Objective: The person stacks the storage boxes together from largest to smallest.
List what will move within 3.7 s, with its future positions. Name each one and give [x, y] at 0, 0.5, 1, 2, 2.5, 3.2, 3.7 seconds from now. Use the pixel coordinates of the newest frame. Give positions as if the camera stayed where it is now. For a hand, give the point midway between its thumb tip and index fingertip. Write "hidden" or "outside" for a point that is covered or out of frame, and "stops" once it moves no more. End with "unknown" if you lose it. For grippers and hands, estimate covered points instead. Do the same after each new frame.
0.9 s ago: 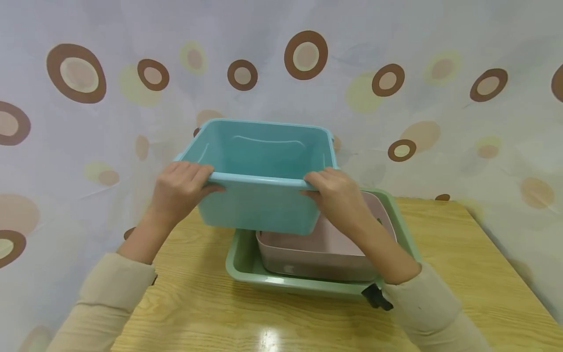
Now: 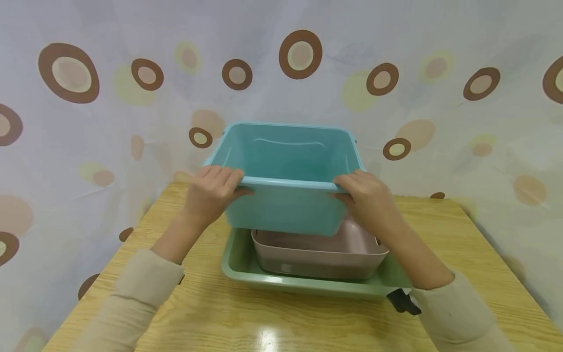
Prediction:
light blue plastic storage box: [287, 178] [301, 179] [320, 180] [326, 194] [322, 199] [320, 206] [319, 210]
left hand: [253, 184] [269, 184] [288, 184] [297, 202] [294, 212] [292, 223] [292, 229]
right hand: [337, 192] [353, 193] [373, 196] [380, 210] [375, 216] [370, 226] [367, 231]

